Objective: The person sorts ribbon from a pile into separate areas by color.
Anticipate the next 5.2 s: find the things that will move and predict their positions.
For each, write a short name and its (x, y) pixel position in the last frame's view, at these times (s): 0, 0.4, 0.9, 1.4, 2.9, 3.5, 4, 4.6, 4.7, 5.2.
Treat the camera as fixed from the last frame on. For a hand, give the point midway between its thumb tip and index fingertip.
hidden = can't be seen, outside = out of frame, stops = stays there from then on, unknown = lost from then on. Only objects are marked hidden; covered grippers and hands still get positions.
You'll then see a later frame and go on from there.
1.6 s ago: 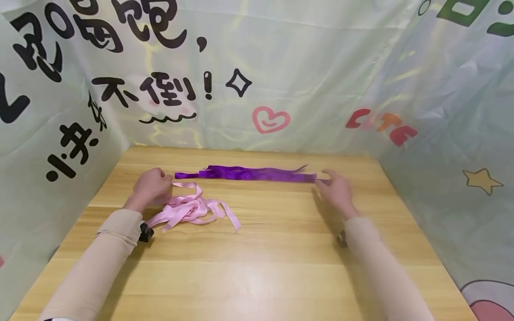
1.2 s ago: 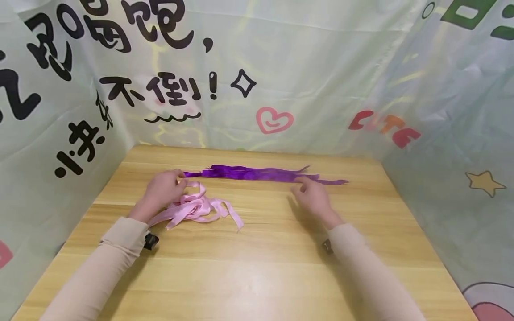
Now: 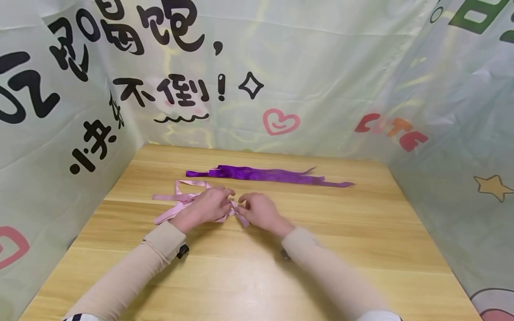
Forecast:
pink satin ribbon: (233, 206) (229, 207) (223, 210) (215, 208) (233, 198) (229, 192) (234, 191) (252, 199) (256, 202) (265, 213)
left hand: (236, 200) (234, 204) (221, 216) (200, 215) (187, 199) (167, 190) (159, 189) (180, 200) (184, 203) (195, 218)
right hand: (241, 207) (234, 213) (235, 210) (242, 209) (289, 201) (296, 198) (308, 197) (335, 207) (338, 209) (348, 218)

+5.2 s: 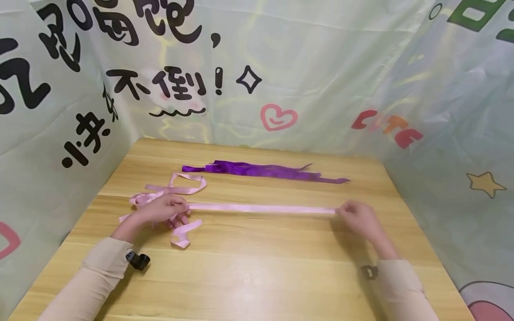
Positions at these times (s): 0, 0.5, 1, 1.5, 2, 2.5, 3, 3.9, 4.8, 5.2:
pink satin ribbon: (178, 236) (178, 236) (178, 236) (178, 236) (178, 236) (178, 236) (178, 236) (167, 240) (172, 237) (183, 233)
left hand: (191, 214) (188, 219) (187, 217) (186, 215) (184, 212) (171, 206) (174, 229) (171, 248) (182, 250) (186, 243)
right hand: (344, 214) (343, 222) (342, 225) (340, 223) (341, 220) (316, 206) (260, 208) (206, 223) (189, 239) (188, 239)

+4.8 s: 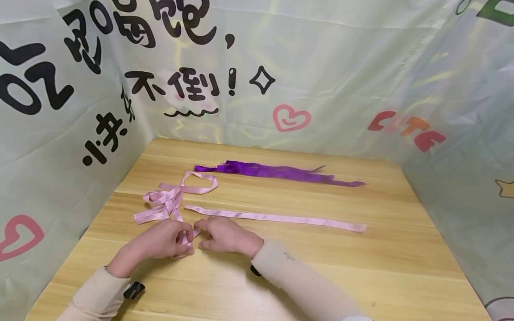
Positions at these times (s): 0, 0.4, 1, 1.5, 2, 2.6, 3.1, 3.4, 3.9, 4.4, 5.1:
pink satin ribbon: (186, 237) (196, 234) (195, 231) (196, 223) (200, 217) (202, 214) (210, 208) (214, 203) (223, 213) (223, 219) (230, 219)
left hand: (194, 249) (197, 242) (202, 227) (203, 223) (197, 224) (198, 219) (192, 209) (189, 207) (205, 227) (198, 226) (204, 226)
right hand: (200, 239) (200, 238) (203, 230) (204, 225) (207, 223) (217, 220) (235, 212) (244, 206) (244, 203) (249, 216) (258, 218)

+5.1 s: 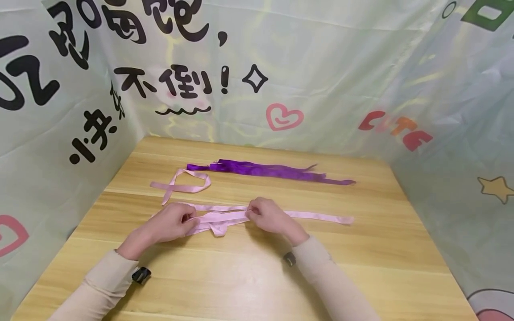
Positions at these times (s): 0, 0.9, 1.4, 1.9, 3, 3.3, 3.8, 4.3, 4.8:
pink satin ribbon: (222, 218) (224, 202) (235, 204) (248, 207) (261, 218) (261, 218) (264, 217) stops
left hand: (197, 225) (184, 207) (182, 209) (180, 208) (177, 213) (177, 214) (177, 211) (178, 212) (169, 199)
right hand: (251, 216) (271, 202) (299, 205) (330, 210) (353, 229) (353, 231) (355, 229) (358, 230) (354, 214)

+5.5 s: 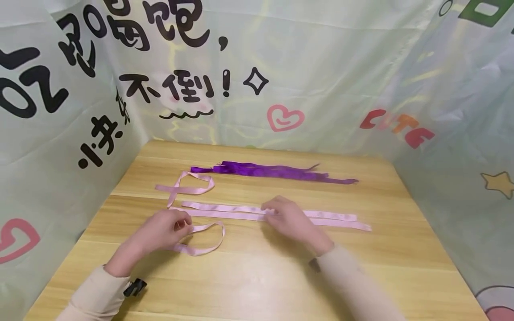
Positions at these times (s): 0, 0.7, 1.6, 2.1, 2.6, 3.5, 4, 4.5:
pink satin ribbon: (202, 240) (212, 240) (217, 231) (226, 222) (240, 218) (253, 215) (261, 220) (264, 225)
left hand: (194, 230) (209, 254) (207, 235) (203, 230) (200, 223) (190, 215) (187, 216) (184, 220)
right hand: (267, 214) (227, 240) (234, 236) (255, 222) (283, 219) (326, 219) (348, 229) (353, 235)

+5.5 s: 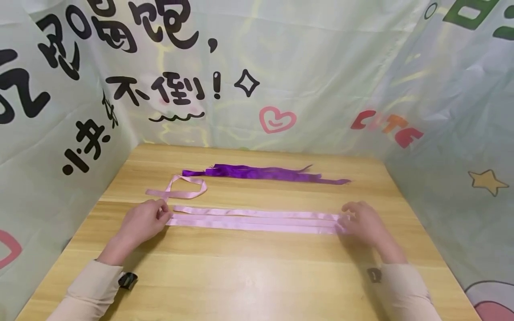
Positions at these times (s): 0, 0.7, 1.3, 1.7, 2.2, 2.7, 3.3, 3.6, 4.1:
pink satin ribbon: (186, 187) (186, 187) (188, 188) (192, 187) (192, 186) (198, 192) (206, 185) (217, 191) (234, 199)
left hand: (172, 216) (166, 190) (186, 192) (194, 198) (199, 198) (187, 192) (170, 191) (172, 197) (181, 205)
right hand: (344, 218) (277, 198) (230, 197) (212, 194) (203, 195) (219, 194) (248, 184) (268, 189) (298, 205)

